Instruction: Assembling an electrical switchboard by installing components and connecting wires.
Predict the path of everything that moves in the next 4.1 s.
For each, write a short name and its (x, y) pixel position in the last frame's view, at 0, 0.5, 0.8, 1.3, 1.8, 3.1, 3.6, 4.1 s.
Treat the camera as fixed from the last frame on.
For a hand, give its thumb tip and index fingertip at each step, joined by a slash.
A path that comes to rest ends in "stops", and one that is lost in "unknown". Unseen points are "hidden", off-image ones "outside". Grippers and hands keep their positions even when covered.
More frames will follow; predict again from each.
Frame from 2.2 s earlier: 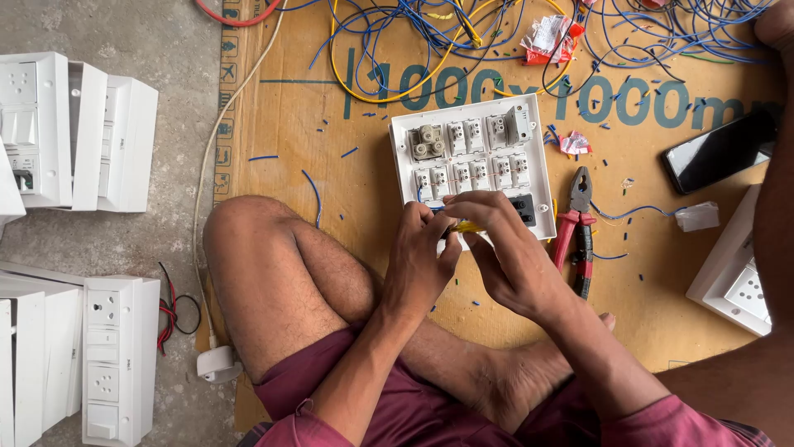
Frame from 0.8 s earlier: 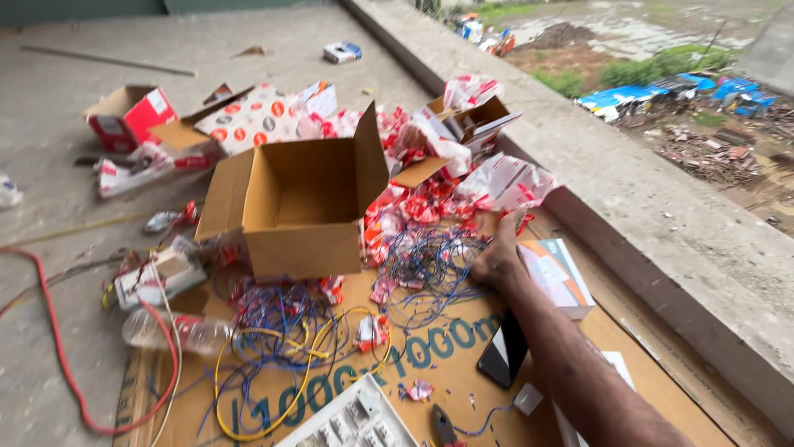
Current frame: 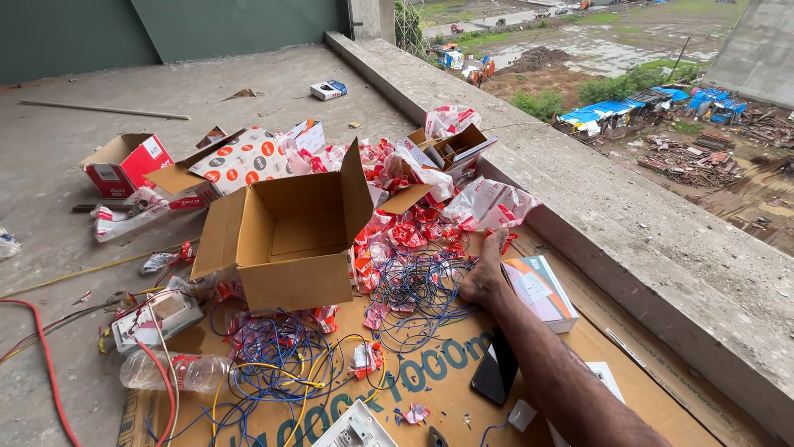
long black wire: hidden hidden hidden hidden hidden (364, 437) (200, 433) outside
tangle of blue and yellow wires: (283, 379) (283, 379) (283, 379) (283, 379) (283, 379) (317, 371) (365, 349) (359, 352)
right hand: (509, 229)/(492, 241) outside outside outside outside (432, 347)/(422, 358) (409, 256)/(398, 255) outside

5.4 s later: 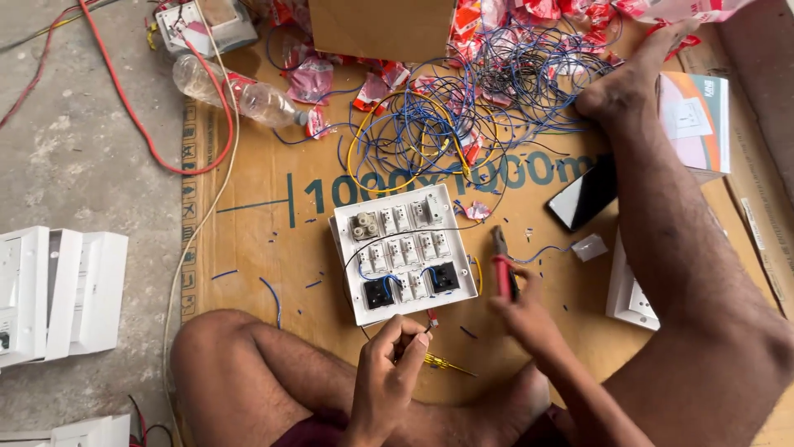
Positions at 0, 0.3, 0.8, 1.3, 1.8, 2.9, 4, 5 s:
red-handled pliers: (502, 266) (570, 284) (452, 362) (453, 366) (443, 378) (463, 354) (500, 301) (500, 301)
long black wire: (372, 241) (366, 247) (348, 258) (355, 263) (337, 328) (378, 290) (383, 304) (413, 416)
left hand: (426, 335)/(426, 344) (422, 333)/(416, 342) (429, 335)/(425, 338) (428, 348)/(423, 351) (416, 362)/(415, 359) (473, 359)/(439, 359) (423, 384)/(424, 371) (401, 422)/(376, 446)
right hand: (497, 306)/(513, 282) (521, 342)/(513, 309) (446, 399)/(443, 362) (455, 399)/(467, 383) (444, 431)/(447, 397) (459, 374)/(464, 366) (428, 403)/(419, 366) (432, 404)/(433, 387)

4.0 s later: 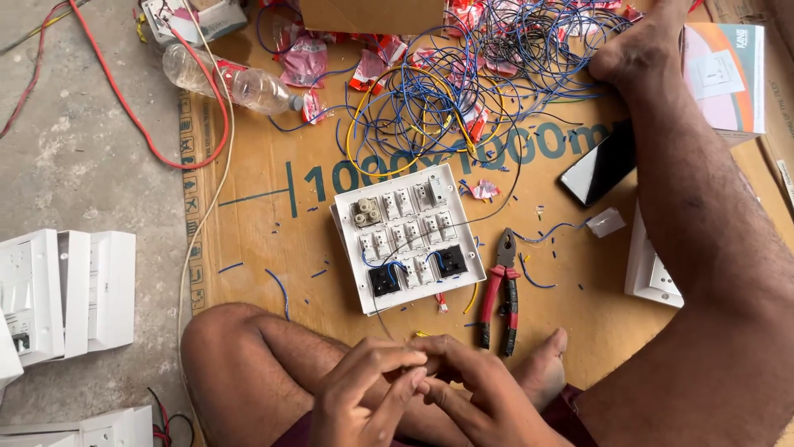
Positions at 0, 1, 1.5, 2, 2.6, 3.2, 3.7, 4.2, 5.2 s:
yellow screwdriver: (423, 335) (423, 335) (423, 335) (423, 335) (442, 337) (504, 278) (466, 249) (437, 258) (446, 257)
long black wire: (375, 292) (408, 402) (414, 410) (455, 411) (348, 236) (410, 265) (432, 316) (425, 323) (427, 326)
left hand: (417, 371)/(418, 358) (397, 409)/(374, 433) (399, 418)/(376, 442) unknown
right hand: (425, 388)/(416, 352) (424, 391)/(424, 374) (441, 419)/(430, 376) (449, 402)/(447, 384) (445, 376)/(444, 361) (516, 299)/(517, 269) (490, 263)/(489, 241) (462, 281)/(450, 250) (473, 267)/(462, 240)

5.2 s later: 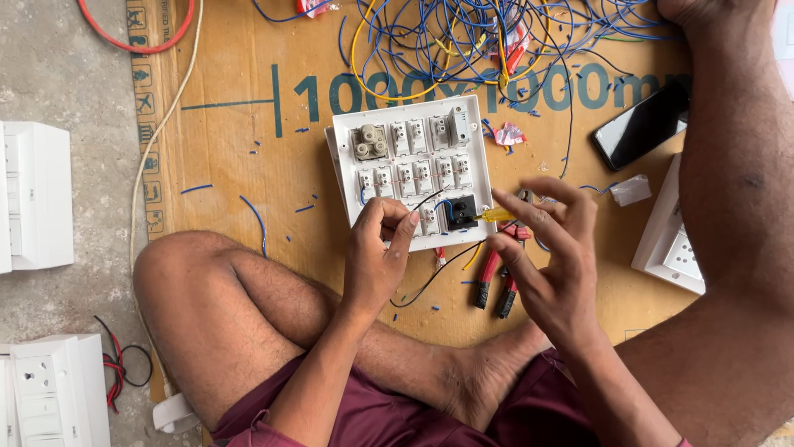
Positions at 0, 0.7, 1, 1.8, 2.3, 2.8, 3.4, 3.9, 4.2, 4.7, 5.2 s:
yellow screwdriver: (494, 216) (495, 211) (495, 236) (488, 215) (500, 218) (537, 358) hidden hidden hidden hidden hidden
long black wire: (428, 283) (430, 282) (430, 280) (428, 283) (429, 282) (559, 197) (500, 265) (496, 251) (492, 253) (487, 257) (483, 259)
left hand: (417, 213)/(406, 219) (420, 213)/(408, 220) (420, 212)/(408, 219) (421, 212)/(408, 219) (420, 213)/(408, 219) (482, 260)/(467, 260) (490, 248)/(487, 239) (483, 225)/(476, 202) (486, 224)/(484, 193) (489, 220)/(488, 194) (490, 218)/(491, 196)
right hand: (504, 226)/(501, 192) (516, 219)/(508, 186) (521, 242)/(501, 214) (504, 222)/(500, 200) (507, 227)/(505, 189) (494, 259)/(477, 256) (532, 265)/(519, 243) (531, 221)/(525, 210) (522, 212)/(518, 204) (519, 216)/(514, 208) (519, 216)/(511, 208)

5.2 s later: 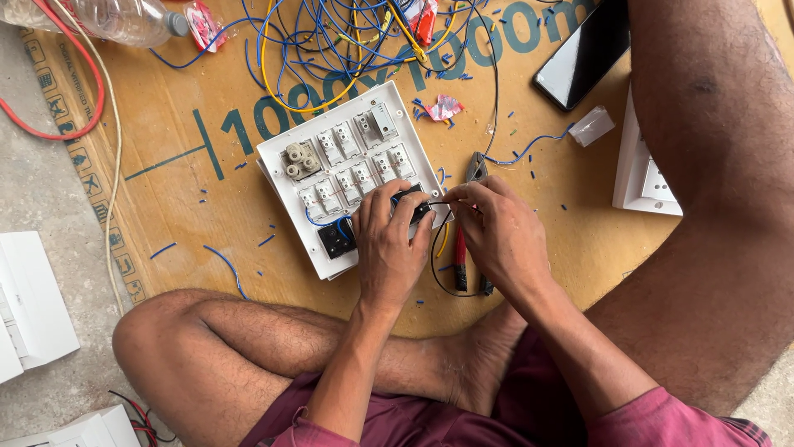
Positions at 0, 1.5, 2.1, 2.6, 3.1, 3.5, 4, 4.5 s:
yellow screwdriver: hidden (441, 198) (402, 225) (416, 218) (413, 220) (413, 216) (397, 227) (410, 220)
long black wire: (433, 261) (428, 287) stops
right hand: (456, 209)/(448, 202) (439, 206)/(445, 179) (416, 243)/(395, 205) (420, 226)/(412, 191) (426, 227)/(402, 187) (420, 220)/(406, 189) (413, 231)/(385, 200) (413, 222)/(404, 195)

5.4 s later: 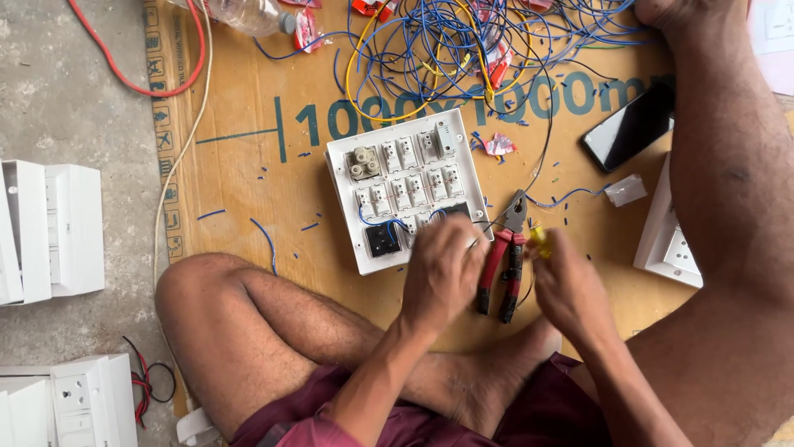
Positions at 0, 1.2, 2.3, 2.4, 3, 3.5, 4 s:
red-handled pliers: (507, 246) (507, 246) (507, 246) (507, 246) (507, 246) (520, 245) (621, 236)
yellow screwdriver: (537, 241) (478, 286) stops
long black wire: (490, 226) (420, 278) (418, 284) (416, 282) (422, 274) (428, 272) (437, 267)
left hand: (486, 246)/(477, 237) (360, 258)/(367, 249) (360, 253)/(361, 242) (360, 253)/(360, 241) (354, 255)/(363, 239) (354, 256)/(364, 237) (364, 263)/(364, 237)
right hand: (533, 246)/(541, 245) (487, 274)/(495, 241) (469, 255)/(465, 242) (470, 257)/(464, 242) (471, 254)/(468, 238) (484, 259)/(528, 231) (569, 231)/(583, 210)

